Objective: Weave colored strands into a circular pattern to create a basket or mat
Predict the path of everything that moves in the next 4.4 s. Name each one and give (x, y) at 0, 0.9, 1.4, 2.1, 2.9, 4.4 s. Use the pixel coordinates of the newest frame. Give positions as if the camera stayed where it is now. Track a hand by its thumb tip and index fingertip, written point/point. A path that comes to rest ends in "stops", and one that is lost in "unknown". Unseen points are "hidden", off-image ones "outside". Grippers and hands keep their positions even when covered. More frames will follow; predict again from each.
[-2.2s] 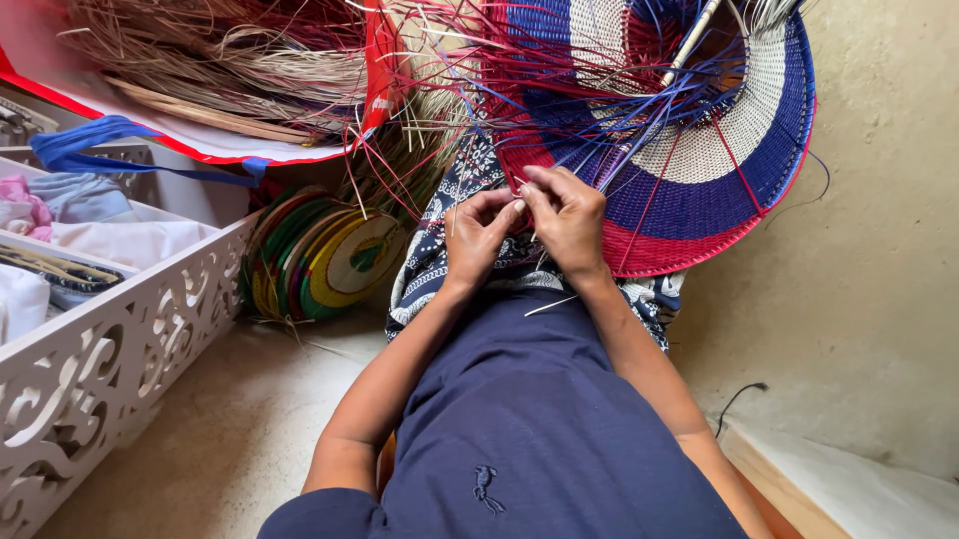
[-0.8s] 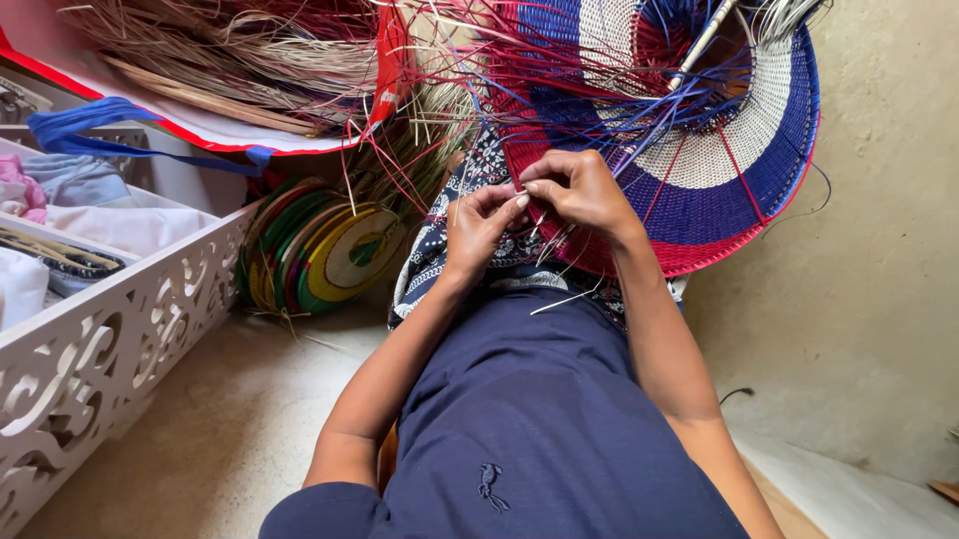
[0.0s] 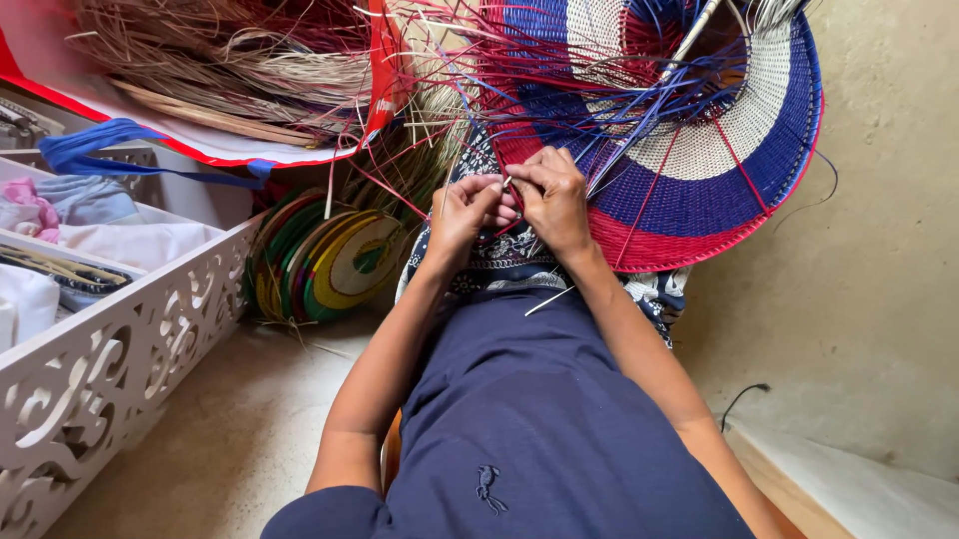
round red, blue and cream woven mat with loose strands: (659, 82) (665, 89) (675, 87) (667, 91) (678, 84) (686, 103)
right hand: (512, 176)/(506, 172) (507, 193)/(503, 177) (505, 208)/(503, 187) (495, 174)/(498, 176) (501, 167)/(496, 176) (505, 183)/(508, 185)

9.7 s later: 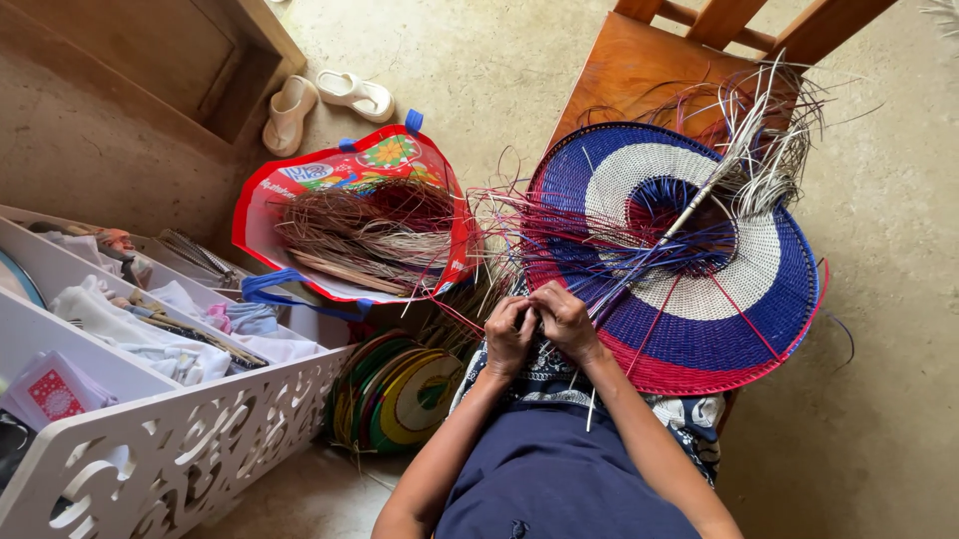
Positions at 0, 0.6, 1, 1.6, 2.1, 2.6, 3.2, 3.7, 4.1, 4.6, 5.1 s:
round red, blue and cream woven mat with loose strands: (673, 256) (674, 256) (676, 258) (673, 255) (670, 255) (670, 257) (669, 256) (667, 257) (666, 255) (653, 246) (619, 252)
left hand: (530, 307)/(532, 302) (532, 305)/(533, 302) (537, 306)/(536, 303) (536, 302)/(533, 301) (541, 298)/(536, 301) (542, 298)/(540, 303) (544, 294)/(538, 297) (541, 291)/(539, 299) (542, 292)/(538, 293) (521, 277)/(515, 261) (486, 254)/(486, 240)
right hand: (534, 297)/(527, 302) (536, 311)/(543, 309) (539, 313)/(540, 313) (541, 305)/(544, 305) (535, 314)/(547, 311) (540, 310)/(543, 315) (541, 313)/(550, 314) (538, 310)/(546, 313) (538, 310)/(548, 317) (658, 278)/(661, 287) (757, 311)/(754, 312)

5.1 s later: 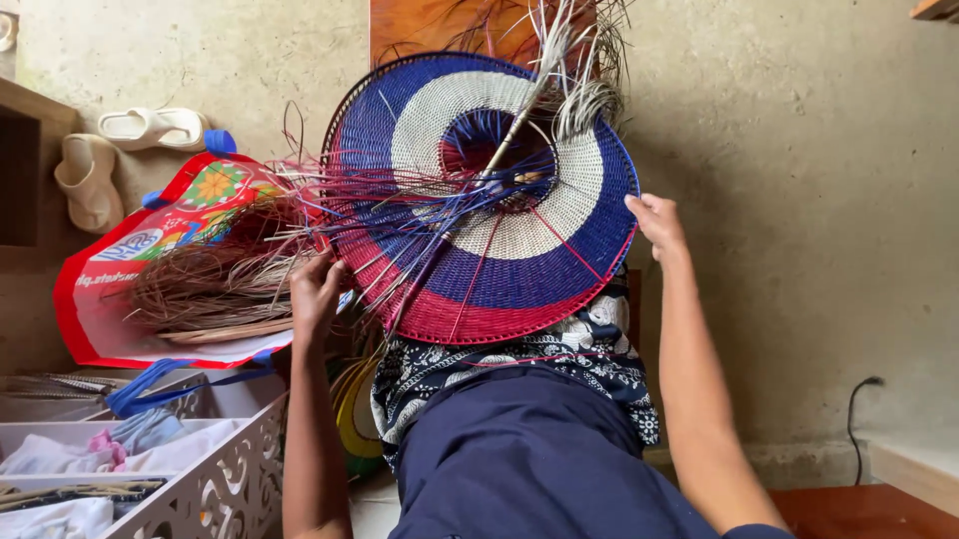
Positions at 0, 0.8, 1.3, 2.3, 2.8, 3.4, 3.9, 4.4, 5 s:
round red, blue and cream woven mat with loose strands: (479, 198) (476, 229) (475, 221) (472, 209) (478, 211) (463, 237) (465, 239) (458, 231) (460, 231)
left hand: (342, 261)/(337, 246) (322, 278)/(322, 276) (546, 195)/(546, 193) (570, 98)/(558, 100) (561, 63)/(570, 58) (542, 87)/(526, 88) (540, 68)/(527, 69) outside (544, 126)/(530, 104)
right hand: (629, 197)/(629, 198) (616, 279)/(620, 269) (614, 280)/(620, 264) (649, 186)/(621, 195) (705, 9)/(666, 21) (658, 22)/(642, 32) (598, 147)/(601, 142) (586, 150)/(585, 146) (594, 168)/(594, 151)

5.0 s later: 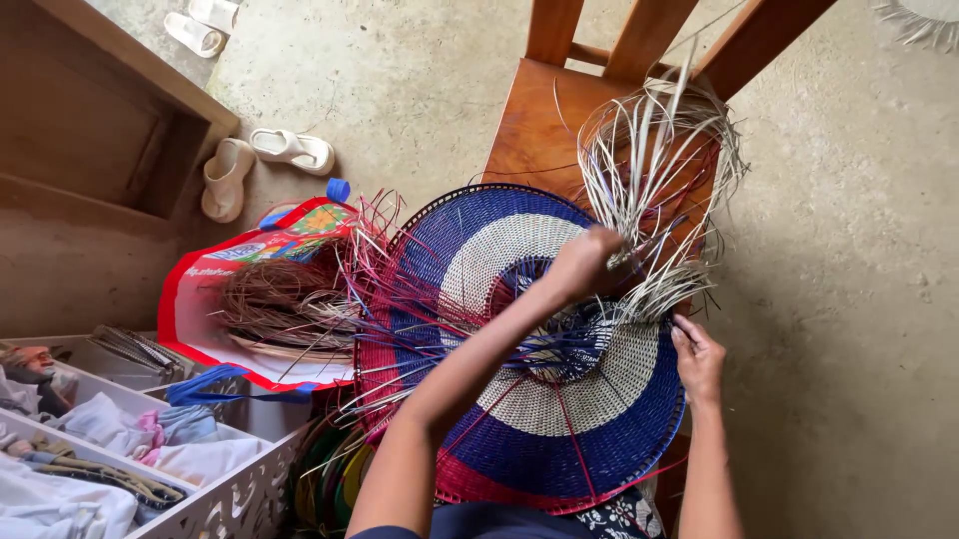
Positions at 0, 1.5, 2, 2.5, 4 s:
round red, blue and cream woven mat with loose strands: (520, 346) (504, 344) (471, 350) (431, 358) (447, 345)
left hand: (633, 278)/(624, 254) (582, 337)/(579, 331) (540, 313)/(536, 313) (480, 318)/(475, 317) (520, 285)/(498, 267)
right hand: (673, 327)/(677, 311) (663, 332)/(663, 320) (619, 302)/(613, 289) (568, 289)/(561, 278) (602, 276)/(611, 279)

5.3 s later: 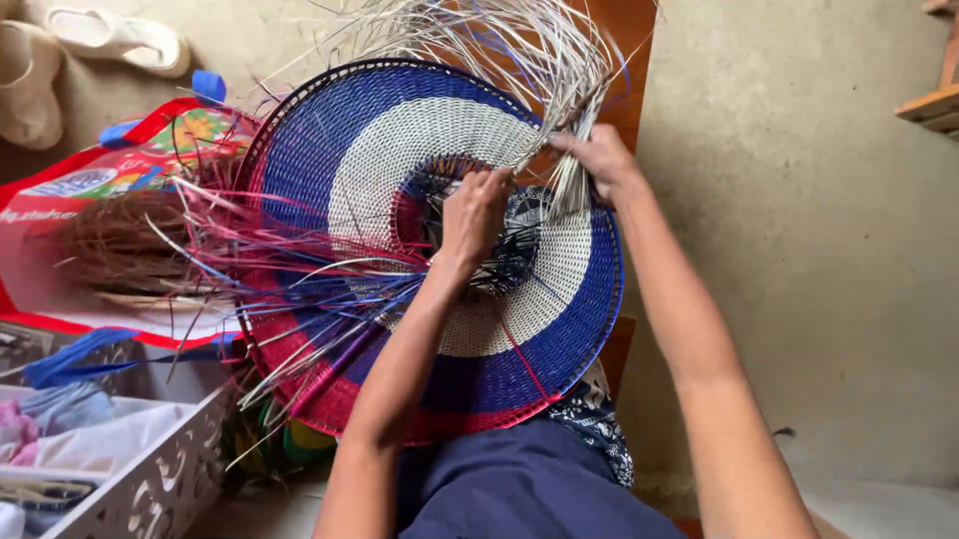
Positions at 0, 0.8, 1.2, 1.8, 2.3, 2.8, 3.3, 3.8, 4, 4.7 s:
left hand: (507, 190)/(512, 174) (495, 201)/(485, 195) (505, 202)/(505, 187) (529, 240)/(511, 242) (524, 254)/(526, 252) (522, 255)/(521, 254) (520, 218)/(512, 203) (504, 251)/(499, 244) (505, 243)/(501, 237) (494, 240)/(487, 237)
right hand: (551, 138)/(555, 135) (592, 122)/(628, 45) (543, 308)/(543, 306) (554, 281)/(548, 275) (543, 242)/(541, 234) (523, 227)/(525, 225) (536, 227)/(538, 228) (552, 233)/(547, 227) (547, 243)/(541, 238) (545, 246)/(541, 241)

